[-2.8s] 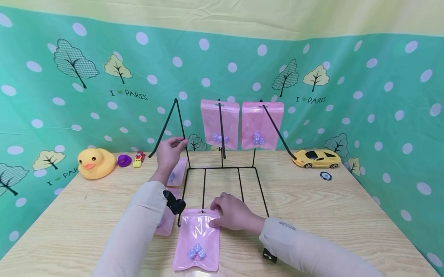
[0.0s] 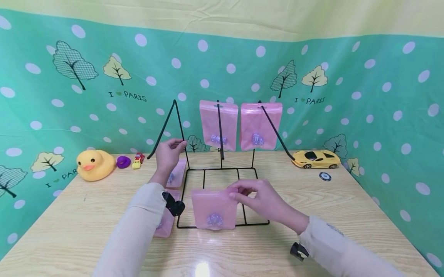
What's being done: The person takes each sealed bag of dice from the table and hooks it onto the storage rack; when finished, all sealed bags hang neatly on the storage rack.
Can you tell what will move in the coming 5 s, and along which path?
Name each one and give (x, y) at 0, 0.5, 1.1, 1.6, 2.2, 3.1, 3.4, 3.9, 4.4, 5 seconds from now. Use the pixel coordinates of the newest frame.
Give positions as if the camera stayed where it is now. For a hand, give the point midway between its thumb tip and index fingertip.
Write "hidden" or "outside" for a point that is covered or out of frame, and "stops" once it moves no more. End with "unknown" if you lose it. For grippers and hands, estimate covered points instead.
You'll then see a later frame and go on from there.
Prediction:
pink sealed bag of dice: (214, 209) (220, 196) (220, 192) (219, 182) (220, 165) (218, 139) (218, 135) (218, 129) stops
right hand: (225, 196) (236, 182) (242, 175) (239, 163) (236, 149) (231, 126) (230, 120) (230, 114) (229, 112) (233, 113)

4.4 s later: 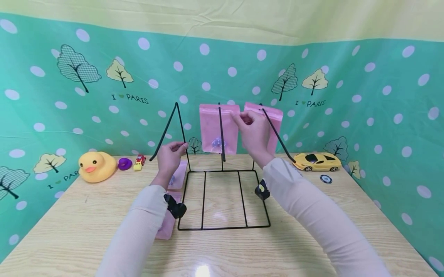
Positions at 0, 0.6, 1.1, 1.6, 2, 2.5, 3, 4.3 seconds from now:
left hand: (183, 144) (183, 144) (183, 144) (183, 144) (183, 144) (183, 144) (183, 144) (159, 155)
right hand: (231, 114) (234, 116) (237, 143) (249, 169) (257, 167) (255, 158) stops

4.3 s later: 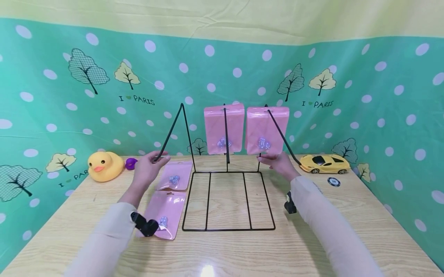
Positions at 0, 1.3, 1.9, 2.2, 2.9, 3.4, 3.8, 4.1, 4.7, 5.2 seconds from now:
pink sealed bag of dice: (164, 215) (162, 214) (163, 219) (162, 220) (166, 217) (166, 196) (162, 191) (161, 189) (161, 184) (161, 182)
left hand: (164, 156) (151, 200) (154, 202) (156, 201) (161, 192) (151, 181) (142, 175) (139, 173) (134, 164) (137, 164)

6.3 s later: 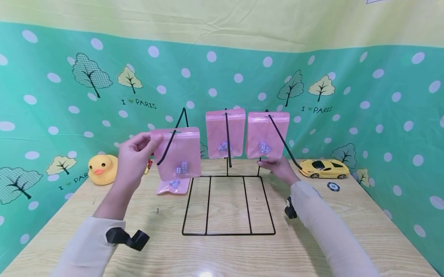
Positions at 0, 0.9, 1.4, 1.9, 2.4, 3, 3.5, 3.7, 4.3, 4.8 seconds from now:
pink sealed bag of dice: (177, 154) (182, 137) (184, 133) stops
pink sealed bag of dice: (175, 184) (175, 184) (175, 184) (175, 184) (175, 184) (175, 184) (175, 184) (181, 173) stops
left hand: (157, 137) (166, 118) (168, 114) (162, 117) (148, 140) (156, 168) (163, 175) (165, 177) (164, 174) (163, 167)

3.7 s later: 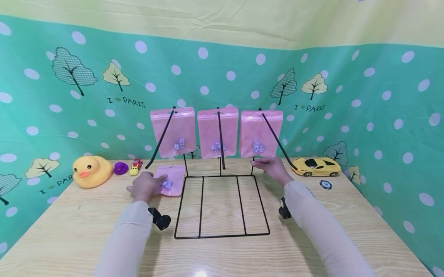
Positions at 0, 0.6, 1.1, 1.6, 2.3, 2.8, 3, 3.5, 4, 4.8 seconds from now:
pink sealed bag of dice: (169, 180) (169, 180) (168, 180) (167, 179) (166, 182) (161, 187) (159, 190) (164, 192) (160, 196) (141, 212)
left hand: (155, 178) (155, 175) (154, 169) (152, 165) (153, 162) (150, 165) (151, 166) (154, 172) (145, 175) (121, 174)

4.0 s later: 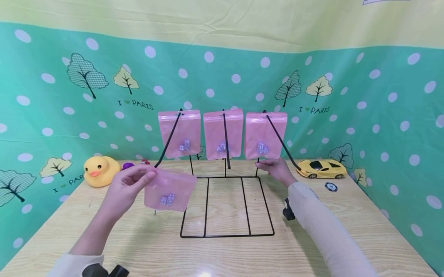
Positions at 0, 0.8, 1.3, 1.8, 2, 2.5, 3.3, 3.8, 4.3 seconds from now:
pink sealed bag of dice: (170, 191) (159, 197) (157, 193) (160, 190) (164, 182) (169, 168) (173, 155) (175, 150) (179, 144)
left hand: (153, 174) (131, 172) (132, 167) (137, 165) (141, 162) (147, 148) (153, 133) (155, 130) (158, 129)

